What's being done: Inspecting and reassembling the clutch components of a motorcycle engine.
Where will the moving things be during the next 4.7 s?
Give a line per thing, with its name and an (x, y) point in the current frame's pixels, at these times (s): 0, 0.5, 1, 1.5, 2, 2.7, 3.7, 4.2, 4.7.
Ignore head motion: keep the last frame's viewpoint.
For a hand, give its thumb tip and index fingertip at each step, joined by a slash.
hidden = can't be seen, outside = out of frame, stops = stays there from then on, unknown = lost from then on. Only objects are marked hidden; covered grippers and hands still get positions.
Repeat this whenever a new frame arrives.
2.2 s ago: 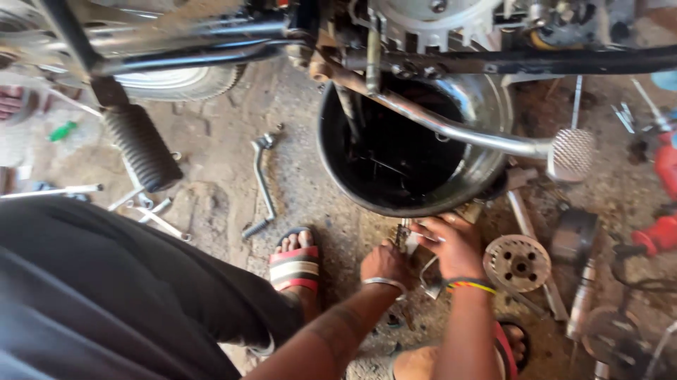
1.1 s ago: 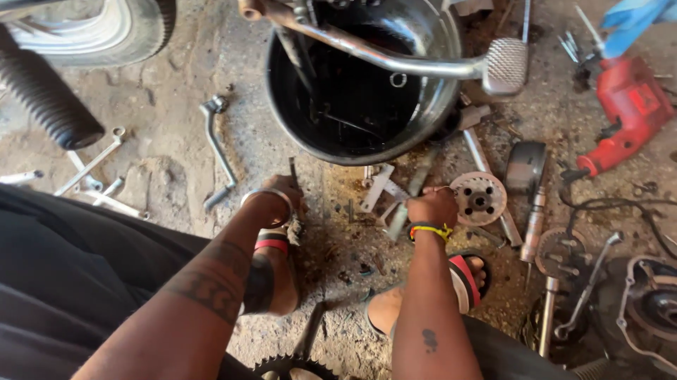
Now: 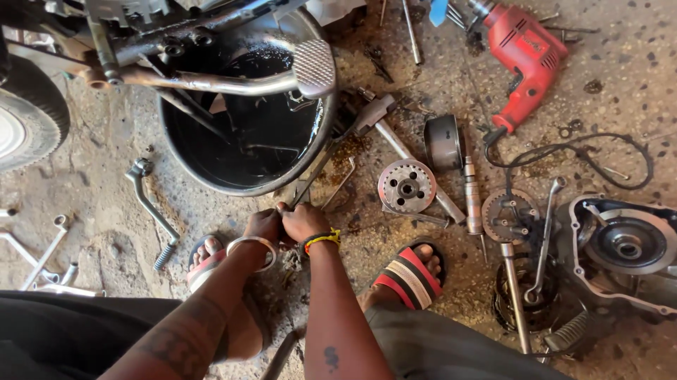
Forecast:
long flat metal file: (314, 174) (307, 173) (336, 169) hidden hidden hidden hidden hidden (311, 231)
flat metal holder tool: (300, 218) (335, 215) (335, 215) (335, 215) (335, 215) hidden hidden hidden hidden
left hand: (280, 208)/(287, 221) (282, 205)/(286, 224) (295, 212)/(299, 218) (282, 199)/(252, 201) (276, 192)/(247, 200) (267, 199)/(243, 214) (91, 198)/(111, 217) outside (188, 343)/(174, 316)
right hand: (278, 204)/(296, 218) (335, 173)/(336, 188) (326, 190)/(341, 191) (329, 178)/(328, 180) (325, 190)/(324, 190) (310, 191)/(303, 185) (96, 227)/(101, 189) outside (332, 272)/(343, 276)

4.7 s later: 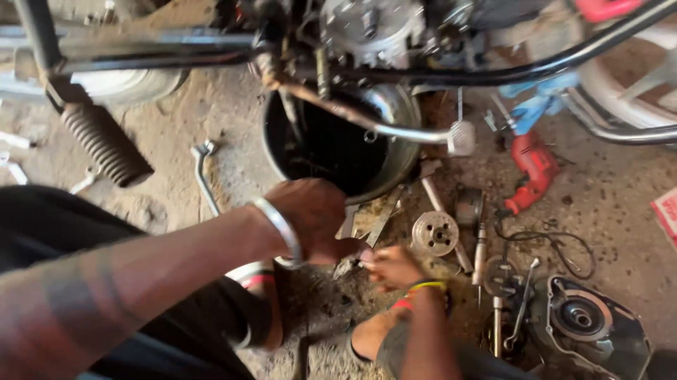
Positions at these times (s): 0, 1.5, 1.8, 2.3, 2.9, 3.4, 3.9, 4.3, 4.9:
small grey rag: hidden (383, 246) (393, 244) (397, 266) (401, 261) (385, 253) (389, 240) (392, 245) (389, 251)
left hand: (354, 248)/(330, 233) (392, 239)/(391, 240) (406, 234)/(405, 239) (409, 249)/(418, 234) (410, 252)/(410, 222) (401, 256)/(401, 224) (411, 248)/(413, 222) (403, 242)/(406, 219) (404, 264)/(409, 243)
right hand: (365, 259)/(370, 266) (395, 256)/(390, 241) (418, 269)/(413, 261) (416, 292)/(412, 277) (429, 272)/(423, 262) (402, 269)/(397, 253) (407, 266)/(411, 254) (409, 269)/(412, 257) (402, 278)/(400, 263)

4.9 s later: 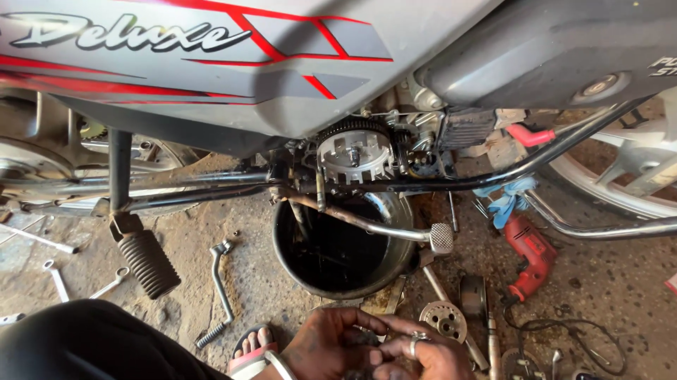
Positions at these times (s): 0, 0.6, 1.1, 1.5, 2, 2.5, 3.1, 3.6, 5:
small grey rag: (365, 343) (359, 340) (355, 333) (361, 322) (377, 333) (374, 330) (361, 283) (301, 261) (292, 143)
small metal washer: hidden hidden hidden hidden hidden (368, 311) (362, 238) (329, 196) hidden
left hand: (375, 357)/(381, 335) (372, 347)/(368, 331) (368, 341)/(370, 323) (366, 324)/(365, 307) (376, 336)/(367, 319) (370, 319)/(358, 304) (361, 264)/(363, 253) (307, 261)/(310, 254) (302, 176)/(298, 166)
right hand: (380, 370)/(379, 354) (388, 348)/(380, 339) (404, 346)/(408, 344) (360, 363)/(369, 336) (380, 342)/(380, 316) (405, 334)/(399, 308) (376, 260)/(377, 239) (342, 208)/(336, 194) (318, 165)/(319, 152)

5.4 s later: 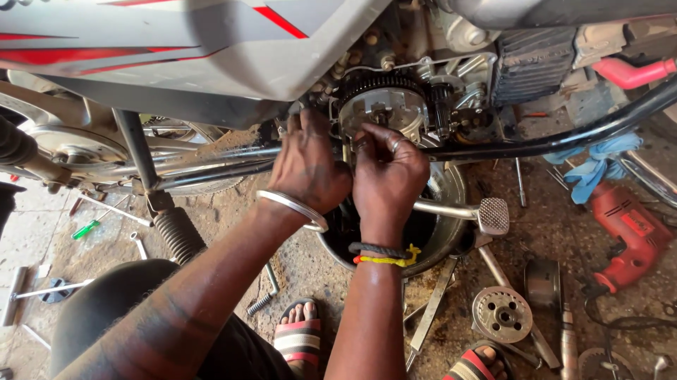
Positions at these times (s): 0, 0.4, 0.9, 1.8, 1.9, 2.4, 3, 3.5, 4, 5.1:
small grey rag: (312, 109) (313, 114) (328, 96) (247, 170) (260, 171) (283, 164) (284, 172) (291, 175) (309, 166) (476, 86)
small metal washer: (359, 138) (365, 143) (378, 142) hidden hidden hidden hidden hidden hidden hidden
left hand: (337, 153)/(317, 119) (336, 110)/(317, 117) (335, 87)/(296, 96) (256, 169)/(266, 173) (267, 162)/(277, 170) (280, 154)/(297, 156) (279, 162)/(297, 162) (286, 165)/(304, 163) (313, 172)/(323, 151) (358, 201)/(361, 160)
right hand: (362, 137)/(364, 125) (367, 137)/(370, 127) (378, 143)/(381, 128) (364, 110)/(365, 99) (360, 100)/(362, 91) (353, 100)/(357, 100) (356, 103)/(364, 99) (357, 102)/(370, 101) (317, 191)/(319, 138) (463, 69)/(479, 62)

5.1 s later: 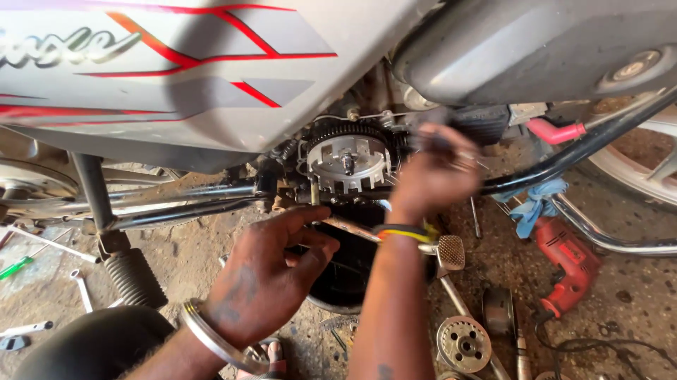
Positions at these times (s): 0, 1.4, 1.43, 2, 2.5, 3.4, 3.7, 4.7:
small grey rag: (432, 139) hidden hidden hidden hidden (426, 203) (363, 185) (353, 181)
left hand: (322, 251)/(325, 208) (295, 258)/(308, 217) (293, 259)/(307, 216) (294, 253)/(299, 213) (272, 235)/(279, 195) (262, 226)/(268, 195) (271, 225)/(277, 195) (268, 224)/(276, 192)
right hand: (420, 123)/(433, 119) (407, 137)/(406, 103) (413, 138)/(413, 104) (409, 153)/(416, 116) (400, 151)/(404, 122) (419, 205)/(440, 188) (350, 186)/(365, 177) (355, 189)/(371, 179)

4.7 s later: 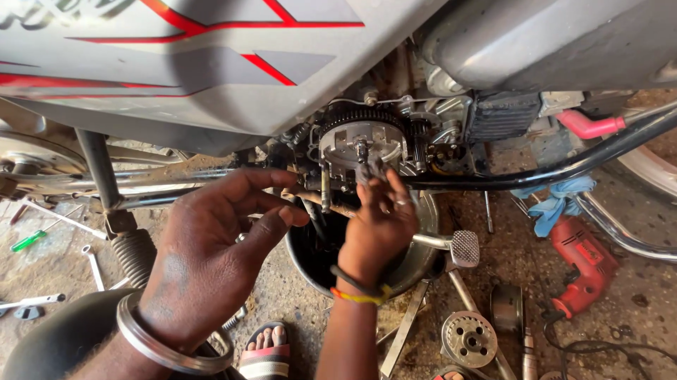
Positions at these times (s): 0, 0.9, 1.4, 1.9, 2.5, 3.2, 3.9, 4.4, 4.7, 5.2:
small grey rag: (369, 173) (369, 166) hidden hidden hidden (401, 201) (345, 165) (408, 229) hidden hidden
left hand: (285, 218)/(292, 184) (283, 217)/(290, 182) (281, 214)/(285, 183) (290, 216)/(294, 185) (299, 215)/(307, 185) (266, 215)/(276, 177) (265, 215)/(280, 180) (346, 254)/(357, 227) (368, 278)/(358, 279) (475, 297)/(464, 304)
right hand: (372, 182)/(389, 172) (338, 181)/(367, 158) (322, 184)/(334, 162) (310, 188)/(345, 141) (314, 172)/(342, 144) (396, 201)/(404, 179) (335, 171)/(341, 171) (431, 250)/(423, 230) (351, 310)/(357, 298) (454, 297)/(443, 286)

